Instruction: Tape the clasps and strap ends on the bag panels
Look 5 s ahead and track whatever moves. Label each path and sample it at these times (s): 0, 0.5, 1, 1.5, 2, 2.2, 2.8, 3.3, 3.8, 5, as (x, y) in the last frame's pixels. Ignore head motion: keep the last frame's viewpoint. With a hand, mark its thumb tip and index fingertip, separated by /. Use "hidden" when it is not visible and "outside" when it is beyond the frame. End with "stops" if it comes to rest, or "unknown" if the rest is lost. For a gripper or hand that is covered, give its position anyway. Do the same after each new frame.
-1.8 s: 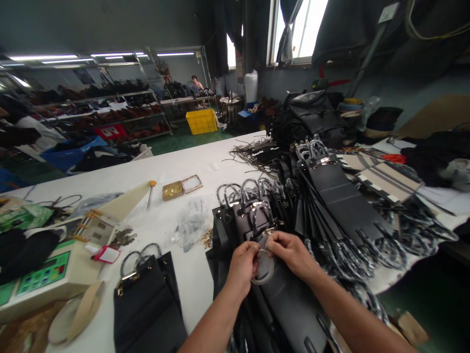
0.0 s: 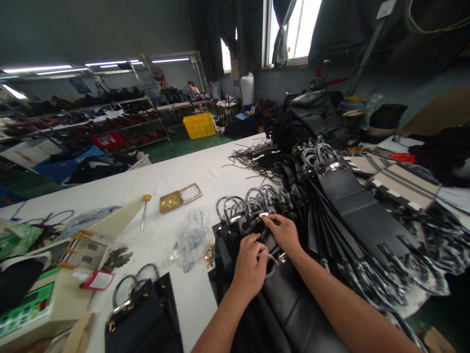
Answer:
roll of clear tape: (267, 266) (265, 268) (253, 267) outside (236, 304) (237, 302) (231, 292) (232, 290) (243, 292) (239, 263)
left hand: (265, 250)/(269, 254) (261, 255)/(266, 258) (248, 251)/(252, 256) (213, 333)/(217, 330) (239, 308)/(241, 284) (240, 307)/(236, 275) (237, 294)/(227, 268) (239, 291)/(241, 281) (235, 266)/(239, 274) (235, 250)/(240, 253)
right hand: (265, 218)/(264, 219) (264, 218)/(266, 219) (260, 225)/(258, 226) (268, 265)/(265, 265) (242, 300)/(240, 297) (244, 297)/(243, 298) (245, 282)/(240, 276) (247, 287)/(245, 292) (247, 262)/(252, 267) (243, 229)/(246, 233)

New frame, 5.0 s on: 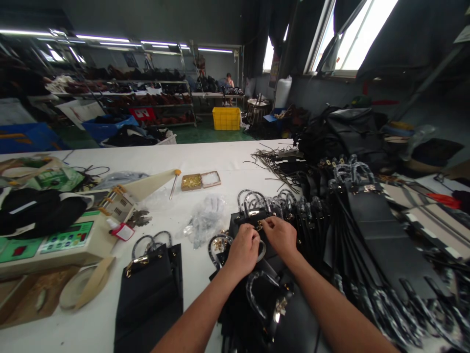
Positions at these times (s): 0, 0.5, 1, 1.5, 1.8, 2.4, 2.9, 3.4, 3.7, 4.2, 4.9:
roll of clear tape: (258, 249) (242, 283) (212, 281) (244, 276) (239, 270) (244, 270) (239, 246) (240, 251) stops
black bag panel with handles: (268, 257) (258, 284) (245, 284) stops
left hand: (256, 236)/(259, 240) (241, 270)/(242, 277) (212, 272)/(213, 276) (246, 280)/(249, 271) (244, 280)/(249, 263) (249, 264)/(255, 266) (240, 234)/(243, 237) stops
right hand: (264, 221)/(265, 225) (253, 241)/(251, 243) (249, 255)/(245, 248) (250, 277)/(246, 272) (250, 275)/(247, 275) (256, 265)/(254, 269) (249, 219)/(249, 223) (246, 218)/(247, 222) stops

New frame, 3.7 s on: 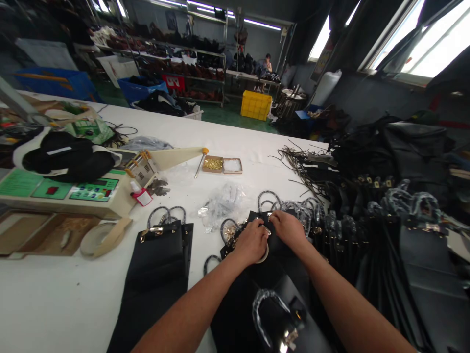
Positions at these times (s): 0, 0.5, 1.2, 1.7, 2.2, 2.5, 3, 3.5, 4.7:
roll of clear tape: (260, 252) (260, 252) (260, 252) (260, 252) (260, 252) (260, 252) (260, 252) (260, 251) outside
black bag panel with handles: (312, 341) (312, 341) (312, 341) (312, 341) (312, 341) (312, 341) (312, 341) (312, 341) outside
black bag panel with handles: (239, 324) (239, 324) (239, 324) (239, 324) (239, 324) (239, 324) (239, 324) (239, 324) (245, 344)
left hand: (266, 235)/(268, 237) (265, 235)/(268, 237) (265, 235)/(267, 237) (265, 235)/(267, 237) (265, 234)/(267, 235) (266, 234)/(267, 235) (266, 233)/(267, 234) (266, 234)/(268, 235) (219, 323)/(215, 341)
right hand: (273, 217)/(272, 222) (272, 216)/(271, 223) (272, 218)/(270, 220) (275, 220)/(274, 221) (275, 220)/(273, 220) (275, 220)/(273, 220) (274, 219)/(271, 218) (272, 220)/(269, 218) (315, 350)/(314, 326)

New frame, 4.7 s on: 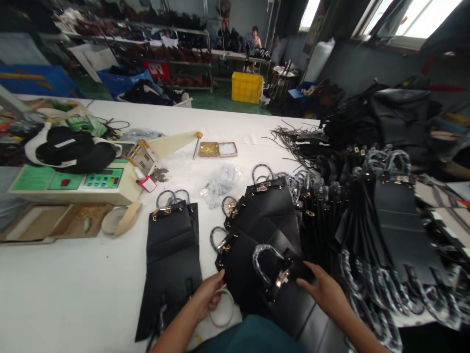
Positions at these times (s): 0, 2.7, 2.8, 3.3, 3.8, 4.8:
roll of clear tape: (221, 308) (21, 341) (87, 287) (191, 259) (265, 258) (277, 262)
black bag panel with handles: (312, 316) (126, 298) (153, 279) (158, 273) stops
left hand: (225, 268)/(224, 283) (72, 268)/(71, 257) (105, 252)/(92, 252) (184, 258)/(185, 232) (265, 268)/(261, 226) (280, 252)/(281, 258)
right hand: (301, 277)/(301, 264) (142, 262)/(160, 221) (177, 255)/(185, 229) (218, 263)/(216, 253) (274, 252)/(265, 248) (285, 252)/(283, 257)

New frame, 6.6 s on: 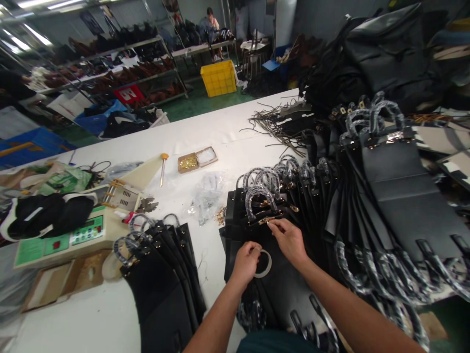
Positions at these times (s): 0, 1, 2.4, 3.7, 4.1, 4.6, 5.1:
roll of clear tape: (261, 263) (258, 263) (254, 283) (257, 266) (257, 266) (254, 258) (258, 269)
left hand: (260, 246)/(262, 250) (261, 266)/(259, 248) (255, 265)/(258, 268) (254, 247)/(256, 250) (253, 248)/(256, 251) (255, 254)/(257, 249) (261, 272)/(250, 243)
right hand: (271, 224)/(268, 225) (268, 229)/(268, 232) (258, 267)/(259, 272) (264, 219)/(265, 223) (263, 219)/(264, 222) (262, 220)/(264, 221) (264, 266)/(257, 258)

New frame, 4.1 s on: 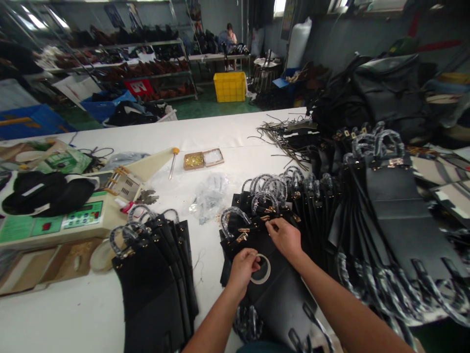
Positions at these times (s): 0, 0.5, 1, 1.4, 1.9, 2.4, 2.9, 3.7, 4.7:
roll of clear tape: (259, 269) (260, 259) (266, 269) (263, 273) (260, 272) (256, 222) (260, 220) (263, 220) (265, 220)
left hand: (258, 250)/(258, 254) (262, 255)/(261, 251) (270, 272)/(260, 243) (267, 271)/(272, 264) (258, 249)/(257, 253) (258, 207)/(262, 211) (266, 212)/(270, 217) stops
right hand: (269, 223)/(269, 226) (269, 224)/(269, 225) (273, 267)/(266, 258) (273, 271)/(271, 275) (272, 234)/(271, 239) (276, 210)/(275, 214) (279, 209)/(277, 212) stops

